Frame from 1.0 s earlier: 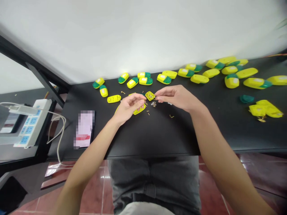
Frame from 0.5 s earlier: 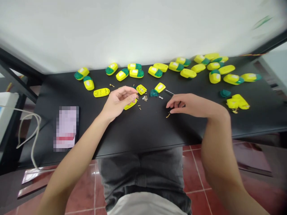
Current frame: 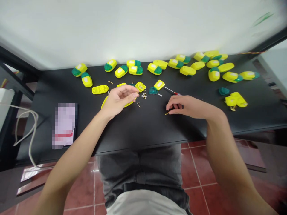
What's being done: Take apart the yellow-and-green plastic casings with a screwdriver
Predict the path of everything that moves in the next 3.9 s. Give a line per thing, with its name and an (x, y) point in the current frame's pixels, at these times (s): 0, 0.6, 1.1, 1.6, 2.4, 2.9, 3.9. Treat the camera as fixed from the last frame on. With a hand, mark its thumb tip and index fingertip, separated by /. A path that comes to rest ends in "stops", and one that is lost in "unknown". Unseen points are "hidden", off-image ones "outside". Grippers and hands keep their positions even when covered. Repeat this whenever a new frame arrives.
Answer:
small brass metal pin: (167, 113) (161, 109) (146, 100) (148, 105) (149, 113) stops
left hand: (141, 95)/(138, 93) (144, 98)/(140, 97) (145, 104)/(145, 103) (147, 108)/(147, 107) (149, 115)/(148, 117) stops
right hand: (167, 114)/(168, 113) (162, 108)/(164, 110) (148, 104)/(148, 102) (149, 107)/(147, 107) (149, 112)/(153, 114) (148, 113)/(154, 114) (152, 110)/(155, 111)

